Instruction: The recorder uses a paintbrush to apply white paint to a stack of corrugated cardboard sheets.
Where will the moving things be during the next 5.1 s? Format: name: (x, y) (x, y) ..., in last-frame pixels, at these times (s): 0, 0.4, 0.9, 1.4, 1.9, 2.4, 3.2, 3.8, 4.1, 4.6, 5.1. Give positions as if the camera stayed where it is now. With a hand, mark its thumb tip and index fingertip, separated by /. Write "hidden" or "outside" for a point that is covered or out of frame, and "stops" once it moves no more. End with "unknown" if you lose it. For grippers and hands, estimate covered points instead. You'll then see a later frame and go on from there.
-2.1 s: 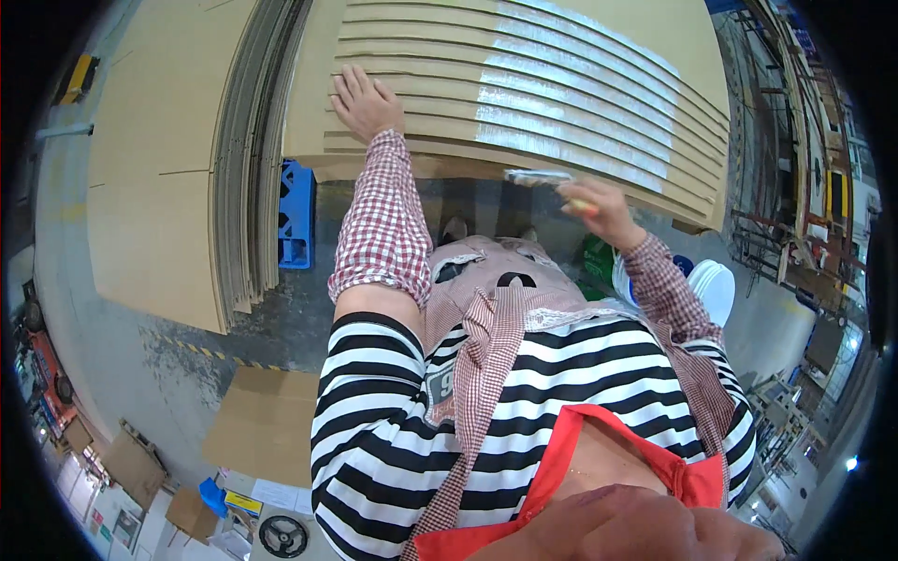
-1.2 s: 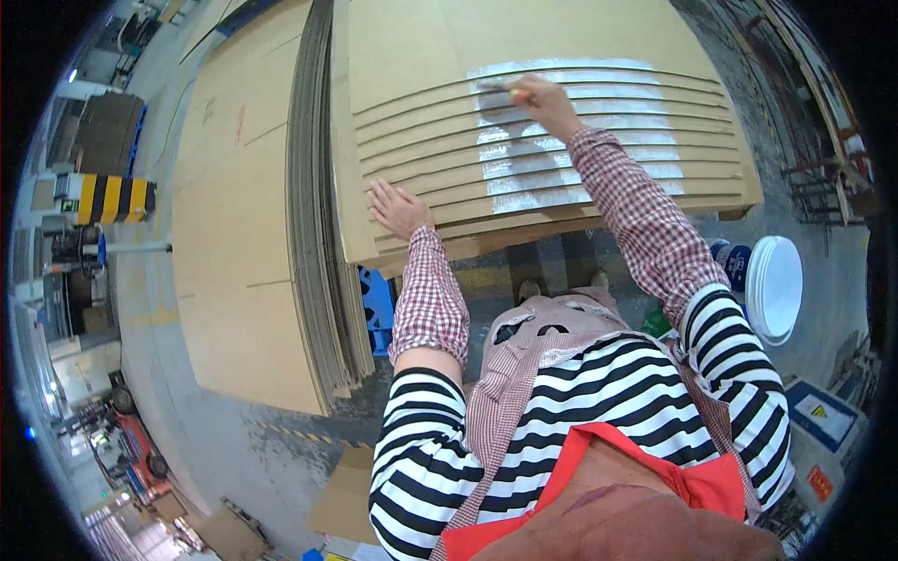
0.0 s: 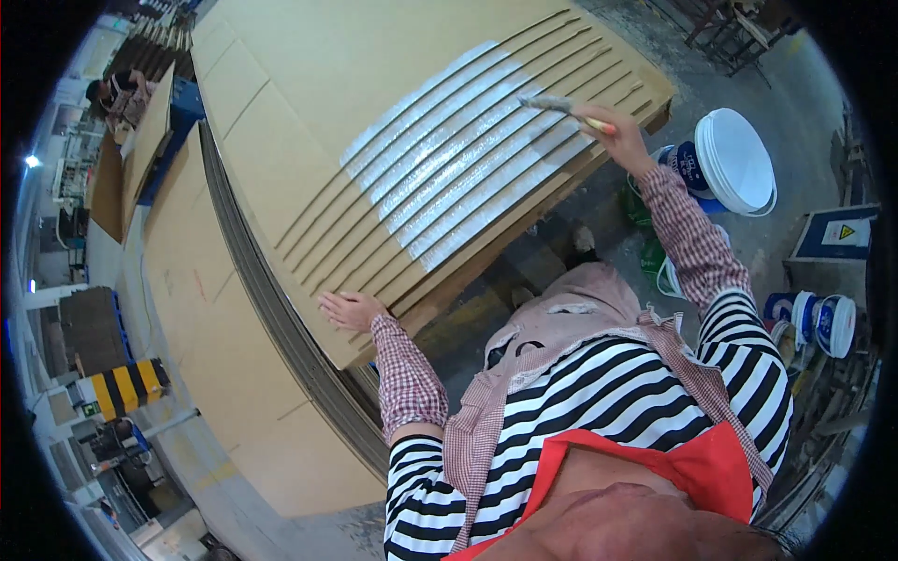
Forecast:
paintbrush: (565, 108) (597, 175) (700, 257) (702, 277) (682, 285) hidden hidden hidden hidden hidden hidden
fanned stack of cardboard sheets: (410, 115) (410, 115) (410, 115) (410, 115) (410, 115) (404, 115) (392, 110) (397, 105) (403, 102) (408, 120) (407, 127)
left hand: (342, 292)/(323, 294) (339, 294)/(321, 295) (321, 300)/(304, 299) (329, 317)/(313, 307) (332, 324)/(314, 327) (331, 322)/(323, 341) (331, 323)/(332, 333) (299, 334)/(313, 330) (302, 336)/(312, 333) (294, 321)/(306, 324) (296, 315)/(303, 329)
right hand: (582, 129)/(575, 112) (618, 190)/(612, 177) (701, 267)/(705, 259) (698, 284)/(703, 282) (669, 283)/(679, 276) (655, 92)/(663, 87) (625, 76)/(637, 86) (641, 58)/(640, 66) (647, 68)/(643, 73) (634, 54)/(636, 61) (634, 57)/(638, 62)

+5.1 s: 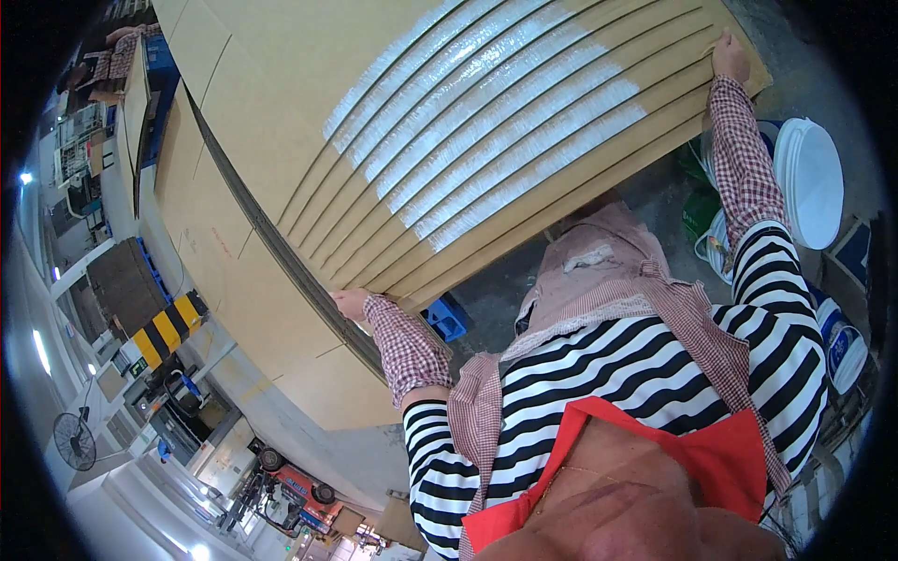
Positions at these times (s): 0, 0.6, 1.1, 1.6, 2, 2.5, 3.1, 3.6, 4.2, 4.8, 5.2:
fanned stack of cardboard sheets: (428, 70) (418, 38) (431, 38) (466, 72) (478, 93) (472, 85) (434, 81) (429, 56) (427, 54) (412, 45) (425, 40)
left hand: (330, 291)/(338, 297) (363, 280)/(368, 286) (371, 279)/(372, 282) (337, 308)/(351, 294) (341, 321)/(350, 296) (341, 294)/(353, 295) (341, 302)/(349, 302) (341, 300)/(345, 302) (343, 302)/(350, 304) (345, 293)/(355, 293) (350, 289)/(357, 292)
right hand: (724, 29)/(726, 32) (699, 29)/(710, 29) (699, 25)/(706, 24) (748, 36)/(738, 38) (746, 47)/(740, 47) (729, 45)/(731, 51) (729, 45)/(731, 45) (732, 49)/(732, 50) (730, 49)/(730, 53) (727, 50)/(736, 57) (715, 53)/(717, 57)

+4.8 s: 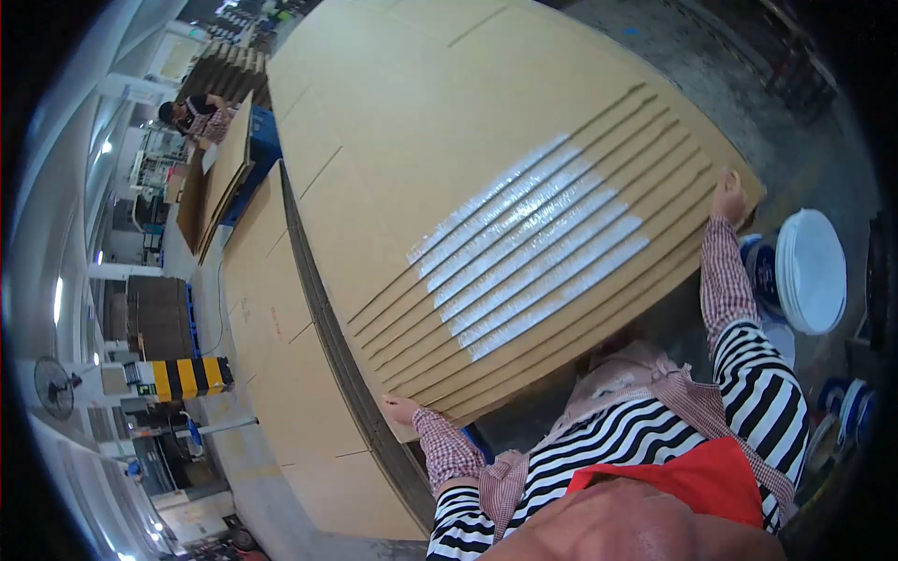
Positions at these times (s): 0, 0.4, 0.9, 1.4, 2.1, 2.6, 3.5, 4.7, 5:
fanned stack of cardboard sheets: (477, 189) (485, 186) (480, 194) (471, 201) (506, 238) (514, 255) (472, 212) (503, 247) (475, 229)
left hand: (383, 395)/(391, 399) (388, 392)/(393, 398) (395, 395)/(398, 401) (411, 389)/(411, 394) (379, 399)/(397, 398) (386, 408)/(393, 411) (413, 405)/(417, 411) (384, 424)/(397, 416) (394, 408)/(410, 412)
right hand: (723, 167)/(733, 171) (716, 175)/(719, 178) (716, 178)/(722, 181) (707, 174)/(714, 179) (735, 156)/(733, 162) (740, 174)/(743, 180) (719, 177)/(731, 181) (751, 178)/(743, 181) (725, 167)/(730, 169)

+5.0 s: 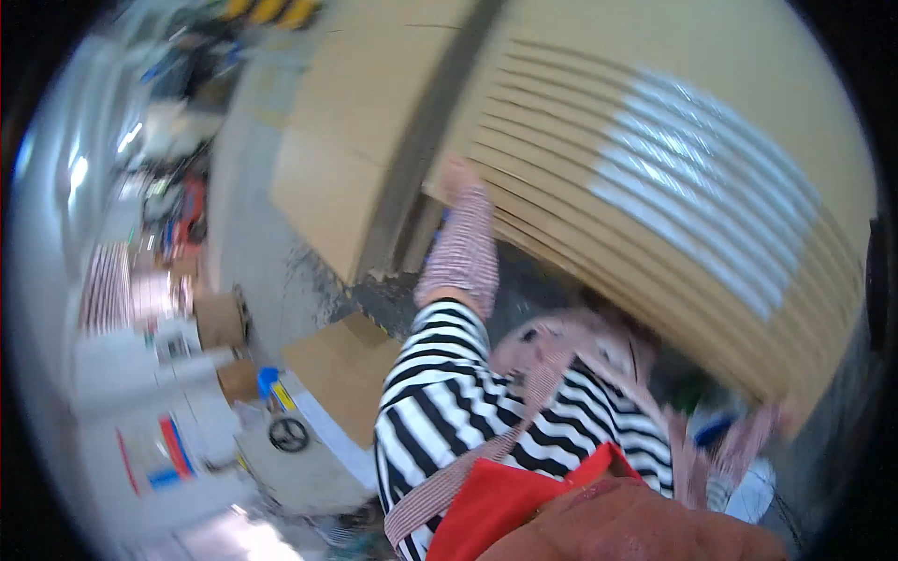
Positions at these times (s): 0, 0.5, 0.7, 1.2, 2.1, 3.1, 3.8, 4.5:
fanned stack of cardboard sheets: (695, 133) (690, 146) (689, 198) (695, 200) (700, 182) (709, 129) (715, 132) (710, 126)
left hand: (452, 155)/(459, 171) (451, 156)/(458, 170) (449, 157)/(453, 173) (450, 151)/(450, 162) (464, 150)/(458, 163) (474, 142)/(470, 151) (465, 149)/(460, 155) (479, 144)/(471, 152)

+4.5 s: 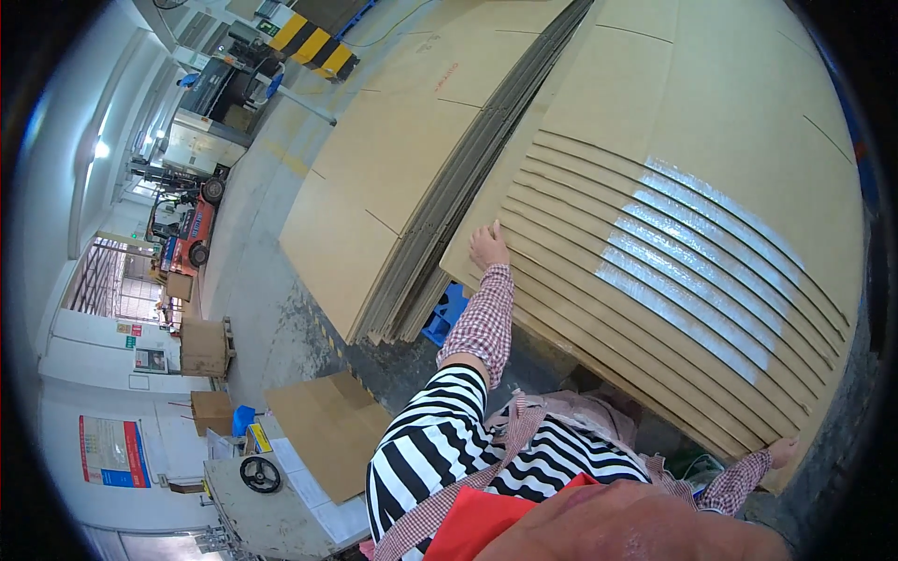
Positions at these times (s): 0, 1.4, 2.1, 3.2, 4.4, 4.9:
fanned stack of cardboard sheets: (706, 210) (694, 274) (698, 259) (682, 277) (676, 255) (686, 262)
left hand: (497, 222)/(488, 229) (495, 237)/(476, 242) (491, 231)/(472, 234) (466, 234)/(465, 247) (475, 234)/(470, 239) (488, 239)/(484, 240)
right hand: (796, 437)/(795, 439) (793, 434)/(792, 446) (788, 427)/(787, 440) (789, 454)/(778, 463) (785, 439)/(783, 442) (799, 434)/(797, 440)

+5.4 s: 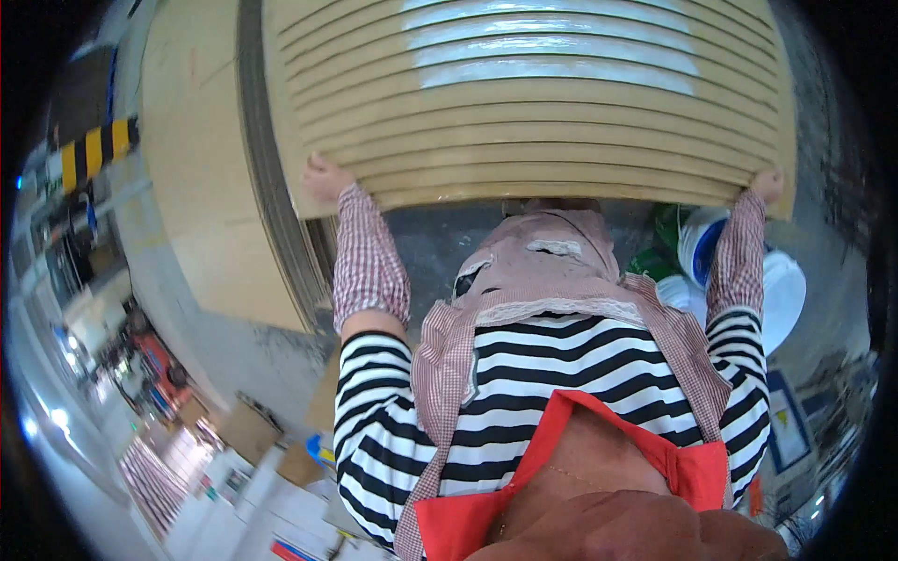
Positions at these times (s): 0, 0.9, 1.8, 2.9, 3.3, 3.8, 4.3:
fanned stack of cardboard sheets: (547, 56) (526, 35) (520, 56) (546, 25) (546, 9) outside outside
left hand: (315, 153)/(309, 162) (318, 142)/(312, 154) (299, 157)/(305, 165) (293, 171)/(297, 176) (300, 168)/(304, 177) (311, 162)/(314, 177) (307, 168)/(328, 169)
right hand: (776, 169)/(775, 170) (758, 139)/(762, 147) (779, 168)/(777, 172) (776, 175)/(771, 179) (778, 180)/(773, 183) (763, 167)/(770, 173) (758, 170)/(754, 174)

